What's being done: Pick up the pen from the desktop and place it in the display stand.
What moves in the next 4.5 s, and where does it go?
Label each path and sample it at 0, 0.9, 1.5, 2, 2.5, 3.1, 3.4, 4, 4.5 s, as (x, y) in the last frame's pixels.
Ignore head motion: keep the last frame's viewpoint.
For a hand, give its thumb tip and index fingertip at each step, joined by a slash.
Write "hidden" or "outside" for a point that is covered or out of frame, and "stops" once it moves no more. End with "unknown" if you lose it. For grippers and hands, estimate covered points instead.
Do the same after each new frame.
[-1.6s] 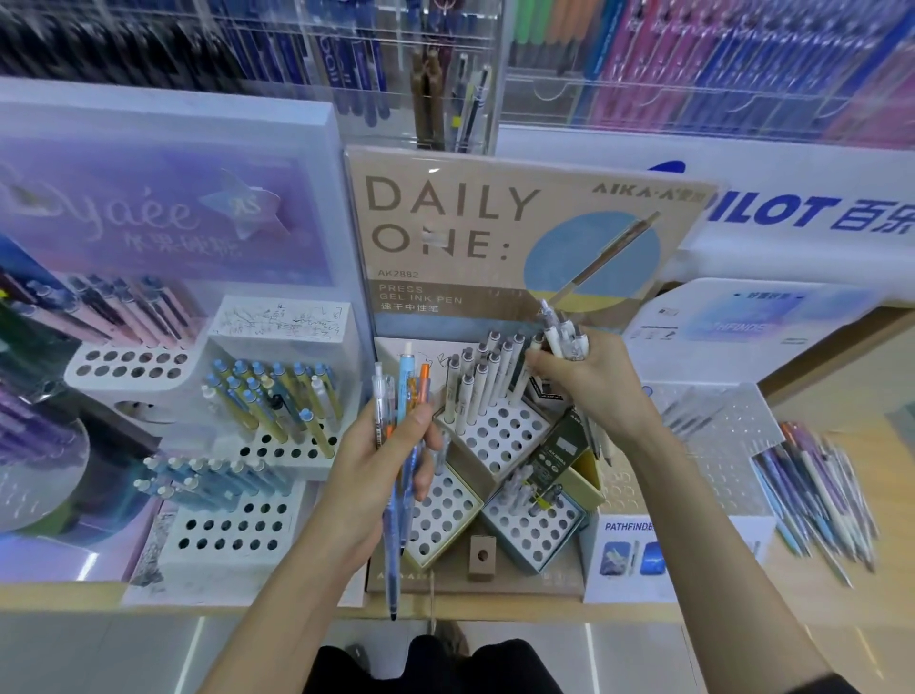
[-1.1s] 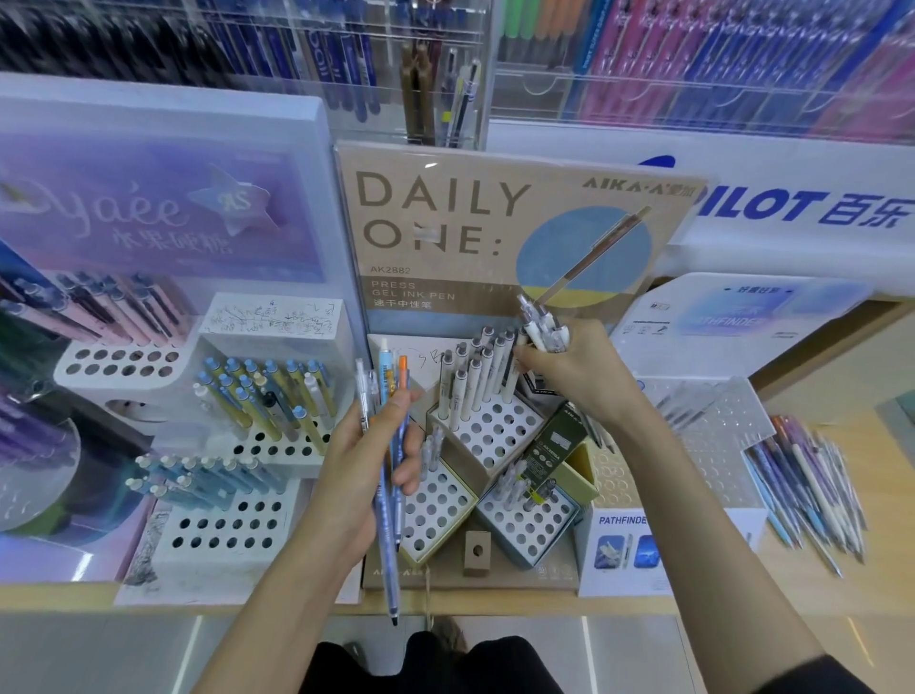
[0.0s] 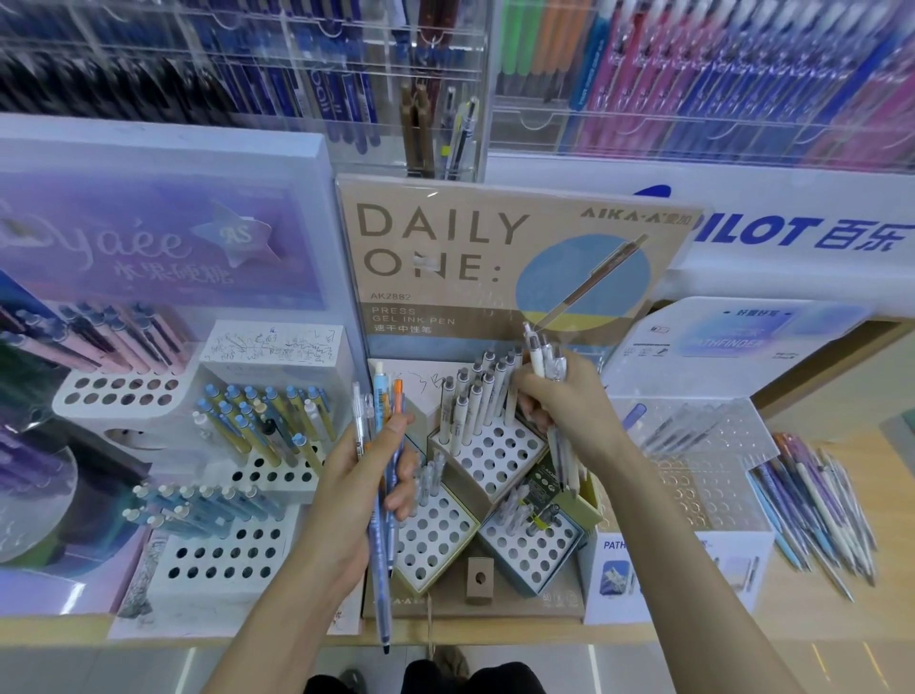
blue pen with orange top: (393, 458) (397, 454) (342, 516) (138, 536) outside outside outside outside outside
blue pen with orange top: (380, 569) (382, 563) (318, 609) outside outside outside outside outside outside
light blue pen: (380, 409) (384, 408) (346, 446) (89, 545) outside outside outside outside outside
clear gel pen: (359, 425) (362, 423) (309, 455) (36, 540) outside outside outside outside outside
bunch of white and clear pens: (552, 393) (551, 392) (430, 454) (241, 482) outside outside outside outside outside
left hand: (404, 421)/(412, 412) (409, 417)/(417, 409) (373, 449)/(382, 452) (101, 502)/(115, 504) outside outside outside outside outside
right hand: (519, 380)/(530, 393) (523, 384)/(544, 407) (360, 425)/(380, 448) (181, 443)/(202, 471) outside outside outside outside outside

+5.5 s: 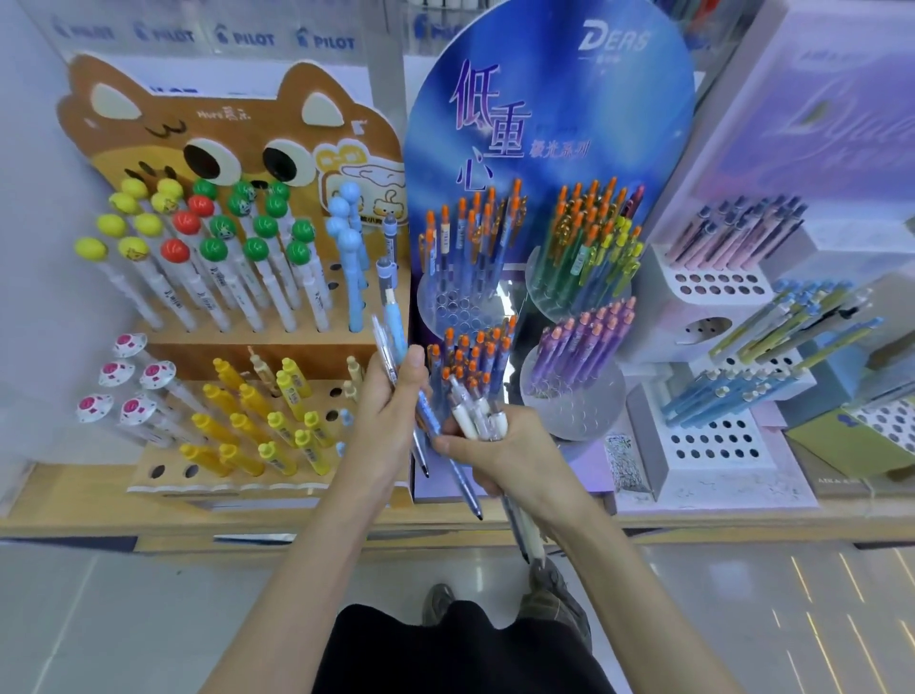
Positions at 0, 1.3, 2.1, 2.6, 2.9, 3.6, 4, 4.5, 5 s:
blue pen with orange top: (448, 455) (527, 409) (520, 432) (515, 408) (504, 395) (484, 410) (480, 402) hidden hidden
light blue pen: (397, 341) (413, 397) (411, 411) (421, 417) (408, 424) (424, 410) (429, 417) (427, 442) (429, 438)
clear gel pen: (392, 372) (400, 416) (400, 432) (408, 436) (395, 439) (409, 426) (412, 423) (405, 435) (406, 435)
bunch of white and clear pens: (489, 444) (581, 418) (553, 458) (550, 429) (535, 415) (510, 430) (535, 418) (514, 398) (520, 402)
left hand: (414, 346)/(423, 365) (430, 402)/(437, 380) (427, 417)/(441, 404) (437, 425)/(452, 421) (422, 428)/(439, 425) (442, 411)/(455, 409) (436, 408)/(445, 412) (434, 420)/(444, 435) (433, 421)/(451, 434)
right hand: (433, 441)/(451, 444) (546, 395)/(554, 411) (518, 438)/(522, 424) (513, 411)/(517, 409) (499, 399)/(503, 400) (480, 418)/(485, 403) (496, 398)/(497, 390) (477, 394)/(489, 400) (486, 388)/(490, 398)

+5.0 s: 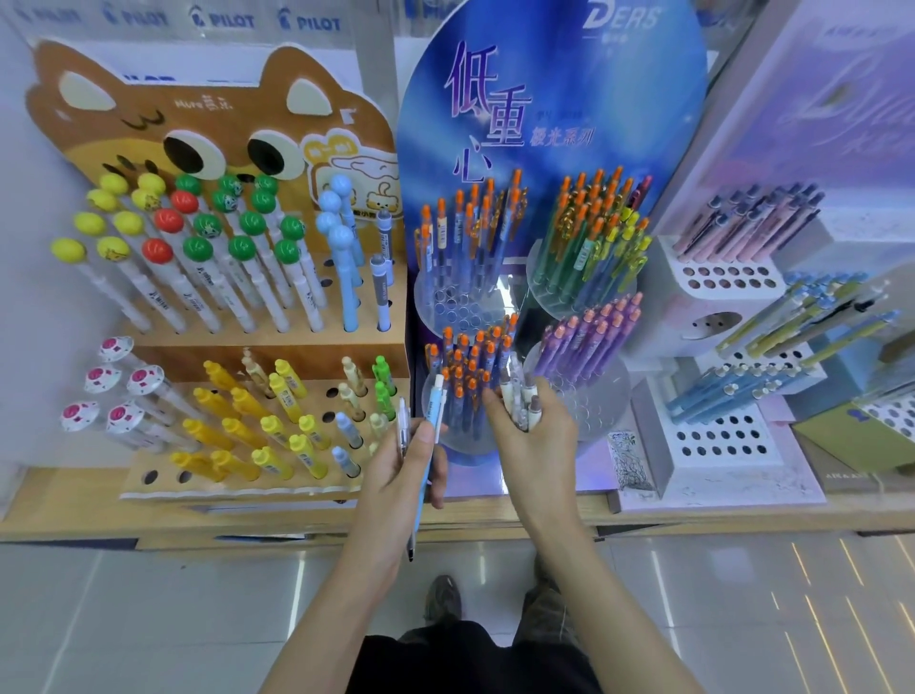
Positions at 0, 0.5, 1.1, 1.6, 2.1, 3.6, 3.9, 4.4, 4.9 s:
light blue pen: (427, 444) (531, 440) (807, 406) (776, 398) (767, 396) hidden hidden hidden hidden
clear gel pen: (403, 441) (505, 426) (684, 393) (682, 391) (731, 380) (720, 372) (793, 395) outside outside
bunch of white and clear pens: (522, 403) (610, 445) (902, 418) (821, 404) (817, 418) (781, 394) (886, 422) outside outside
left hand: (431, 426)/(451, 438) (541, 409)/(551, 437) (729, 378)/(692, 419) (716, 387)/(711, 396) (763, 393)/(749, 384) (716, 385)/(711, 380) (777, 411)/(776, 398) (911, 423)/(910, 383) (873, 424)/(855, 387)
right hand: (486, 389)/(491, 400) (560, 391)/(546, 389) (853, 384)/(844, 406) (789, 386)/(793, 406) (776, 391)/(777, 387) (724, 351)/(729, 361) (806, 380)/(856, 396) outside outside

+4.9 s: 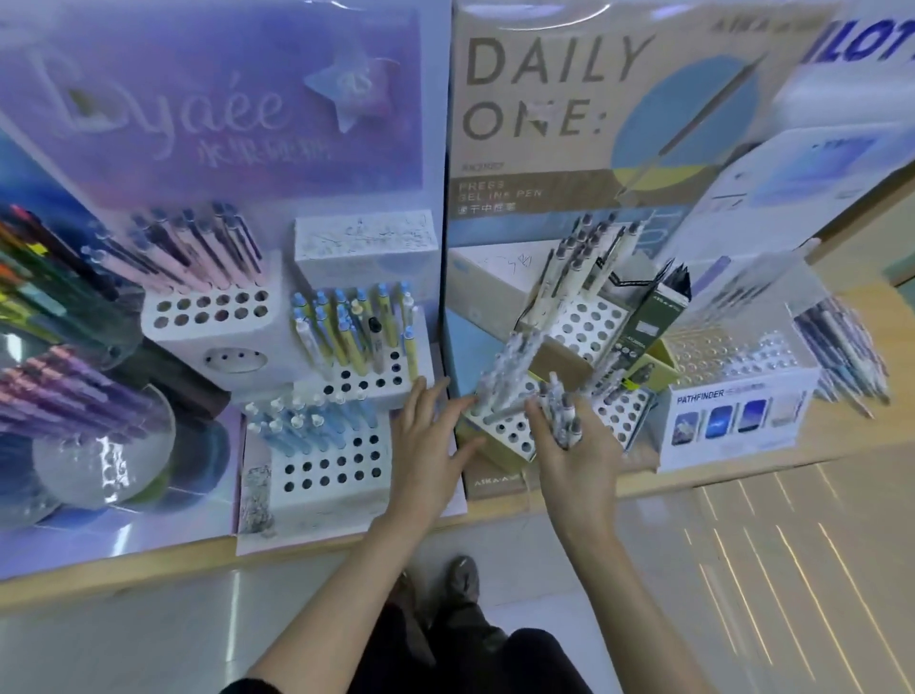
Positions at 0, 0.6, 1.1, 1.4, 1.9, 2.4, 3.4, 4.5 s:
clear gel pen: (523, 406) (490, 391) hidden hidden hidden hidden hidden hidden
bunch of white and clear pens: (562, 418) (517, 399) (527, 429) (499, 421) (483, 381) (455, 358) (538, 320) (551, 310)
white gel pen: hidden hidden hidden (506, 475) (536, 463) (586, 409) (619, 274) (637, 258)
white gel pen: hidden hidden hidden hidden (502, 380) (478, 364) (557, 320) (576, 309)
white gel pen: hidden hidden hidden hidden (470, 371) (437, 358) (519, 323) (526, 316)
left hand: (481, 433)/(472, 394) (471, 428)/(454, 384) (536, 478)/(529, 451) (516, 437)/(527, 431) (490, 415)/(492, 424) (465, 397)/(464, 407) (558, 350)/(565, 351) (576, 337)/(573, 327)
right hand: (528, 400)/(538, 412) (490, 387)/(512, 401) (547, 355)/(517, 383) (510, 350)/(481, 386) (595, 365)/(536, 359) (607, 351)/(588, 363) (623, 261)/(613, 236) (623, 263)/(624, 269)

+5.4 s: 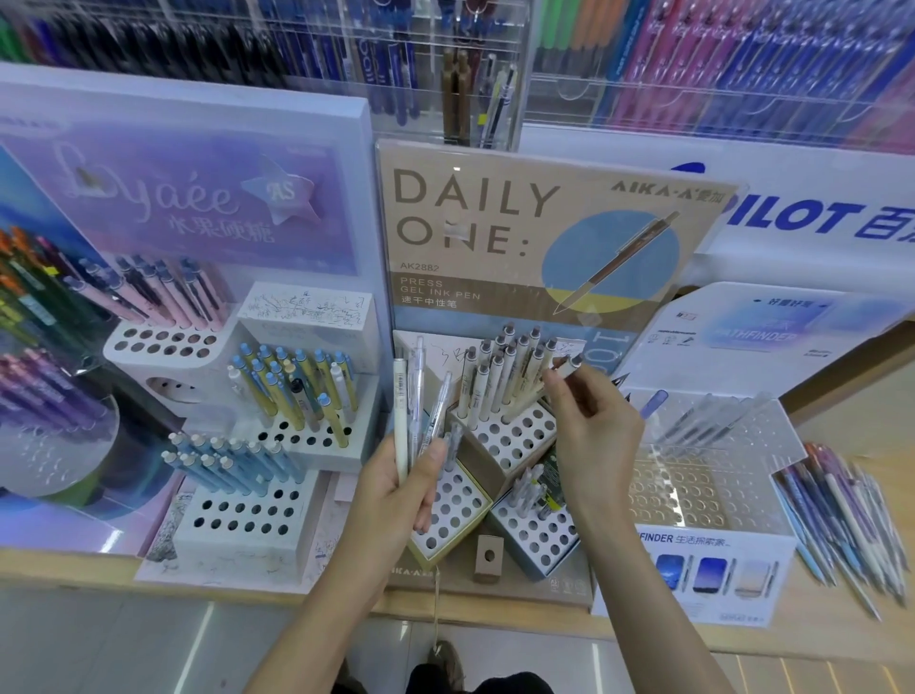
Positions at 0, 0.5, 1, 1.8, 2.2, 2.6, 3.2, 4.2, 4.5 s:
bunch of white and clear pens: (417, 412) (421, 394) (415, 390) (345, 443) (342, 441) (338, 450) (387, 460) hidden hidden
clear gel pen: (435, 415) (443, 397) (434, 417) (438, 480) (421, 505) (413, 501) hidden hidden hidden
clear gel pen: hidden hidden (418, 362) (358, 426) (357, 428) (354, 437) (415, 460) (424, 492) (438, 484)
white gel pen: (400, 415) (402, 394) (396, 387) (326, 452) (324, 452) (321, 462) (374, 467) (356, 472) (367, 489)
left hand: (441, 444)/(443, 438) (430, 423)/(442, 436) (419, 411)/(438, 436) (344, 466)/(370, 475) (345, 470)/(373, 484) (339, 483)/(368, 483) (380, 495)/(410, 496) (356, 493)/(375, 480) (374, 491)/(388, 470)
right hand: (547, 369)/(555, 396) (506, 382)/(516, 384) (485, 380)/(475, 397) (439, 481)/(437, 458) (429, 507)/(420, 476) (416, 498)/(421, 483) (421, 447)/(419, 439) (423, 492)/(427, 485) (434, 494)/(441, 461)

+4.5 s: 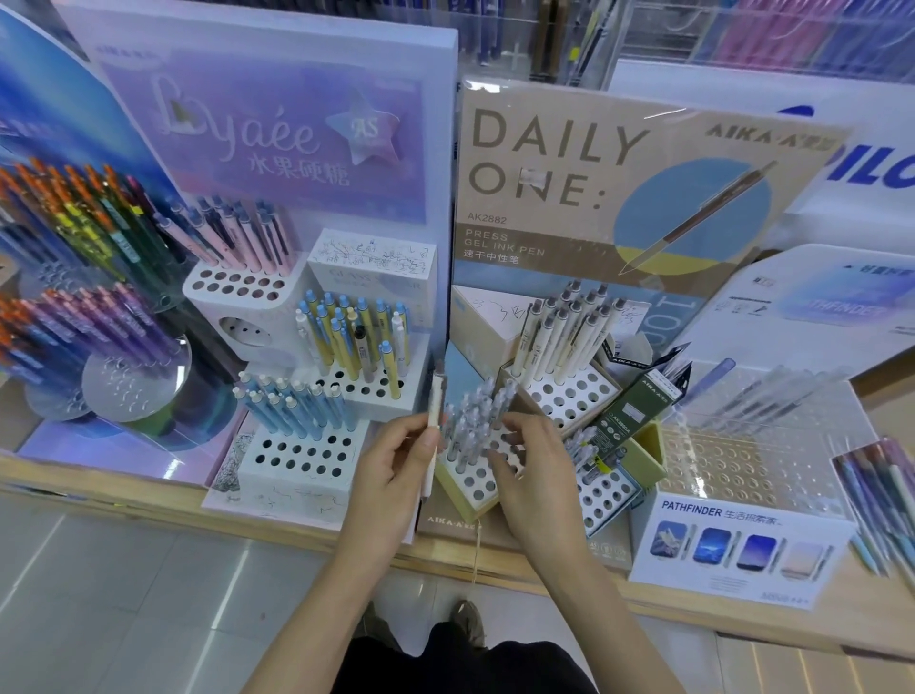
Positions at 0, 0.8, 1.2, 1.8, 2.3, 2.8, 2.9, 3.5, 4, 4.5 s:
white gel pen: (432, 429) (601, 353) (592, 351) (572, 351) (562, 349) (567, 352) (567, 352) hidden hidden hidden
pile of assorted pens: (879, 501) (879, 501) (879, 501) (879, 501) (879, 501) (879, 501) (879, 501) (879, 501) (879, 501) (902, 506)
left hand: (436, 433)/(448, 416) (541, 347)/(547, 288) (546, 339)/(551, 293) (533, 330)/(536, 306) (528, 328)/(532, 310) (532, 372)/(537, 349) (559, 454)/(572, 443) (805, 599)/(814, 597) (902, 586)/outside outside/(866, 498)
right hand: (487, 445)/(495, 415) (603, 341)/(616, 333) (593, 344)/(596, 332) (566, 352)/(574, 345) (558, 349)/(563, 352) (596, 417)/(603, 403) (632, 474)/(634, 460) outside outside outside

